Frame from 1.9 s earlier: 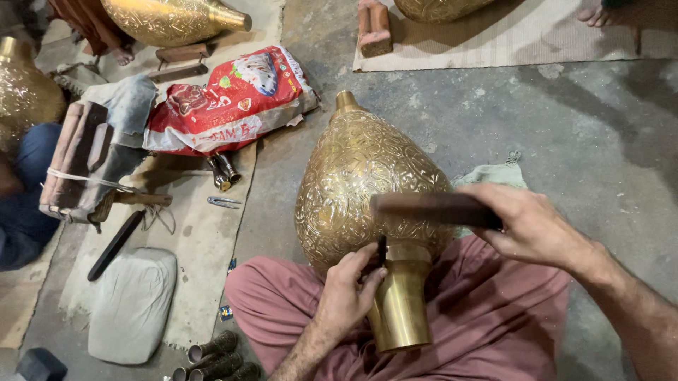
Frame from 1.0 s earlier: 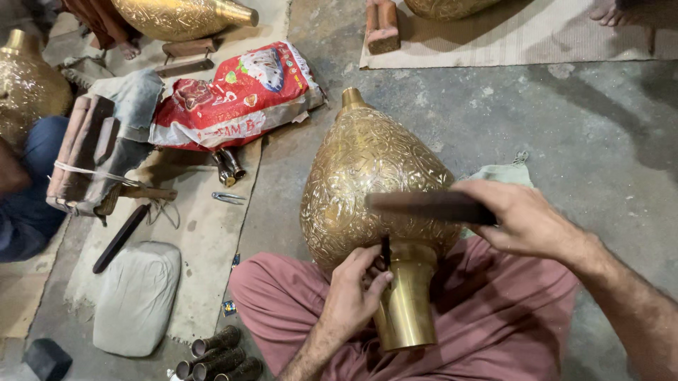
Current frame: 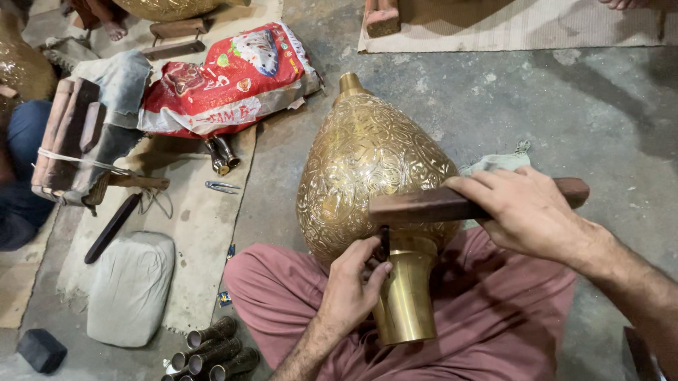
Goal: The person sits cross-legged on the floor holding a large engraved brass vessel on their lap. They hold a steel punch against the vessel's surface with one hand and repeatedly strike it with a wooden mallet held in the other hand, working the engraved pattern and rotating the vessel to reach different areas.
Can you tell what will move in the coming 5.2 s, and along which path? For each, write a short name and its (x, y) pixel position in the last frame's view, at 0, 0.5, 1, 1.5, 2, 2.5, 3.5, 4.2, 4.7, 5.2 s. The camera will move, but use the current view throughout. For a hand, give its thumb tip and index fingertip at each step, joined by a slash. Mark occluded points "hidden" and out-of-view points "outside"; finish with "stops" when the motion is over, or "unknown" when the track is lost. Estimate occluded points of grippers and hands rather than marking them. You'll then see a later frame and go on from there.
dark wooden mallet stick: (471, 201) (464, 207) (471, 202) (460, 207) (464, 192) (460, 201) (463, 214) (482, 203) (479, 218) (472, 226)
small dark steel punch: (383, 243) (385, 246) (384, 245) (385, 245) (389, 247) (391, 249) (392, 252) (394, 255) (395, 258) (394, 262)
left hand: (386, 266)/(379, 241) (388, 269)/(382, 242) (387, 269)/(380, 240) (387, 270)/(381, 241) (390, 272)/(384, 241) (390, 271)/(386, 241) (391, 277)/(391, 246) (392, 279)/(394, 249) (392, 284)/(395, 253) (389, 285)/(394, 256)
right hand: (474, 214)/(447, 179) (463, 227)/(445, 185) (473, 218)/(448, 186) (463, 226)/(446, 187) (472, 227)/(452, 193) (473, 230)/(457, 195) (469, 243)/(462, 191) (480, 240)/(472, 193) (483, 244)/(473, 192) (485, 246)/(473, 196)

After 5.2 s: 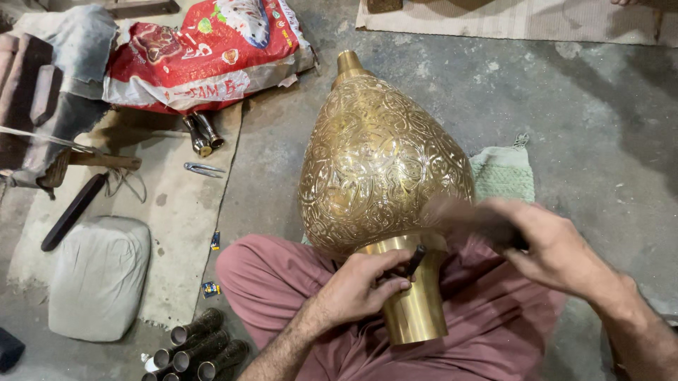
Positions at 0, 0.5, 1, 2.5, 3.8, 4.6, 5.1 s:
large engraved brass vessel: (385, 178) (385, 178) (385, 178) (360, 180) (371, 176) (387, 182) (387, 182)
dark wooden mallet stick: (487, 224) (497, 243) (497, 244) (463, 216) (466, 191) (537, 245) (517, 297)
small dark steel punch: (413, 262) (412, 272) (400, 271) (285, 233) (287, 158) (263, 210) (423, 263)
left hand: (408, 287)/(413, 256) (407, 293)/(411, 272) (399, 289)/(412, 266) (288, 257)/(282, 229) (293, 144)/(314, 146) (279, 216)/(282, 207) (399, 281)/(427, 254)
right hand: (499, 244)/(492, 193) (502, 251)/(488, 220) (502, 264)/(498, 219) (440, 230)/(450, 204) (447, 171)/(458, 168) (518, 240)/(522, 219) (486, 319)/(494, 301)

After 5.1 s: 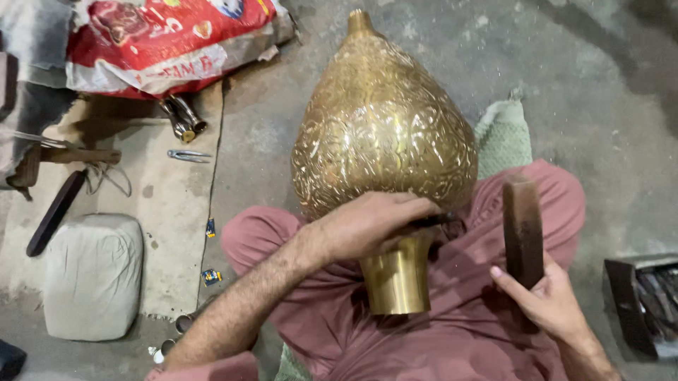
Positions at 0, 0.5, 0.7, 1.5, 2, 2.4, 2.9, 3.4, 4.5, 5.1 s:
dark wooden mallet stick: (524, 249) (477, 259) (477, 258) (491, 280) (525, 303) (502, 283) (539, 285) (539, 274) (510, 240) (478, 222)
small dark steel punch: (432, 220) (446, 239) (444, 243) (442, 245) (439, 247) (437, 245) (430, 237) (424, 234) (380, 235) (411, 233)
left hand: (409, 242)/(436, 210) (418, 236)/(459, 231) (418, 237)/(457, 234) (422, 236)/(451, 237) (410, 237)/(444, 237) (404, 237)/(440, 235) (393, 238)/(437, 228) (390, 244)/(431, 227) (374, 246)/(386, 219) (382, 250)/(411, 224)
right hand: (495, 273)/(502, 256) (461, 287)/(484, 245) (464, 287)/(495, 240) (475, 297)/(528, 273) (483, 303)/(542, 280) (482, 300)/(534, 270) (497, 298)/(543, 259) (499, 291)/(545, 251) (514, 265)/(534, 219) (486, 251)/(493, 196)

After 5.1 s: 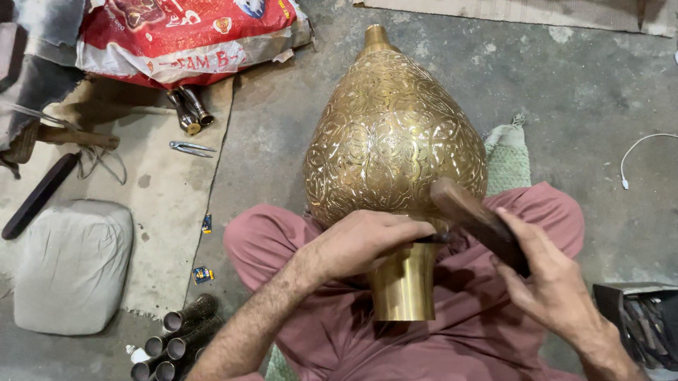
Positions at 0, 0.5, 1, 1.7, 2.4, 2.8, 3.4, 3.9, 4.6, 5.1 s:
dark wooden mallet stick: (493, 233) (561, 265) (547, 231) (505, 197) (397, 174) (377, 183) (424, 164) (433, 164) (472, 156) (443, 203)
small dark steel punch: (430, 238) (439, 242) (427, 234) (368, 220) (355, 247) (356, 245) (354, 255) (361, 252) (374, 242) (373, 273)
left hand: (399, 254)/(431, 229) (399, 253)/(442, 234) (399, 252)/(434, 226) (379, 237)/(379, 212) (377, 247)/(362, 236) (378, 246)/(363, 230) (377, 246)/(369, 230) (380, 244)/(375, 231) (395, 244)/(380, 232) (389, 260)/(382, 247)
right hand: (498, 262)/(510, 209) (500, 268)/(512, 255) (505, 257)/(514, 230) (517, 230)/(526, 194) (433, 160)/(429, 139) (406, 171)/(404, 152) (406, 168)/(408, 149) (431, 158)/(424, 139) (483, 145)/(490, 132) (464, 183)/(454, 164)

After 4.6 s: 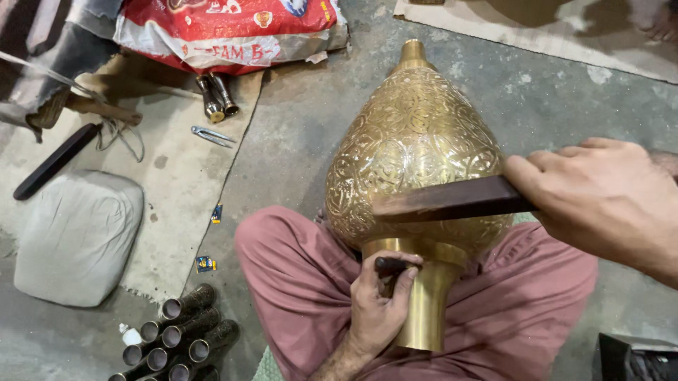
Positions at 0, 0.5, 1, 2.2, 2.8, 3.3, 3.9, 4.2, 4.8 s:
dark wooden mallet stick: (509, 195) (474, 239) (499, 240) (464, 227) (498, 226) (496, 227) (512, 227) (526, 230) (519, 230)
small dark steel punch: (393, 265) (386, 295) hidden (405, 272) (411, 270) (420, 265) (438, 257) (448, 257) (445, 255)
left hand: (414, 270)/(401, 256) (402, 283)/(399, 270) (402, 280)/(393, 264) (423, 272)/(417, 256) (427, 273)/(427, 250) (426, 271)/(427, 249) (431, 275)/(438, 245) (444, 274)/(452, 243) (442, 274)/(442, 249)
right hand: (523, 186)/(531, 174) (500, 223)/(491, 202) (488, 234)/(497, 218) (490, 226)/(491, 204) (516, 215)/(516, 204) (530, 230)/(517, 205) (529, 233)/(530, 220) (541, 242)/(541, 221) (544, 234)/(537, 224)

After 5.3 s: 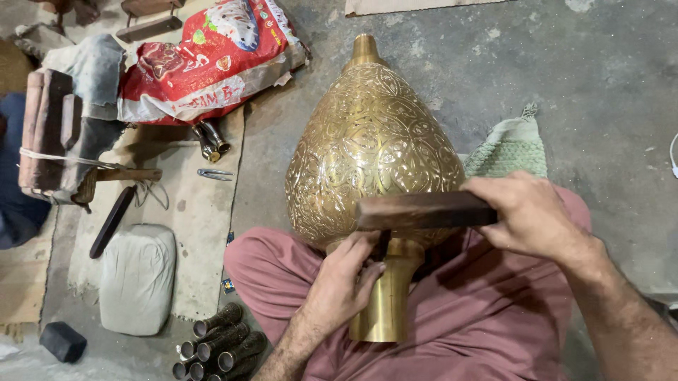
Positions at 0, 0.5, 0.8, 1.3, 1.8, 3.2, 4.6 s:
dark wooden mallet stick: (450, 210) (447, 206) (451, 182) (444, 180) (438, 181) (426, 200) (435, 210)
small dark steel punch: (381, 246) (379, 244) (379, 243) (381, 249) (376, 247) (372, 253) (373, 262)
left hand: (380, 266)/(376, 234) (380, 267)/(373, 235) (380, 269)/(375, 236) (382, 270)/(378, 239) (380, 271)/(371, 242) (381, 275)/(369, 245) (384, 278)/(368, 252)
right hand: (478, 219)/(465, 206) (463, 218)/(453, 201) (467, 218)/(455, 200) (455, 217)/(450, 193) (454, 218)/(446, 200) (453, 216)/(442, 186) (464, 203)/(447, 195)

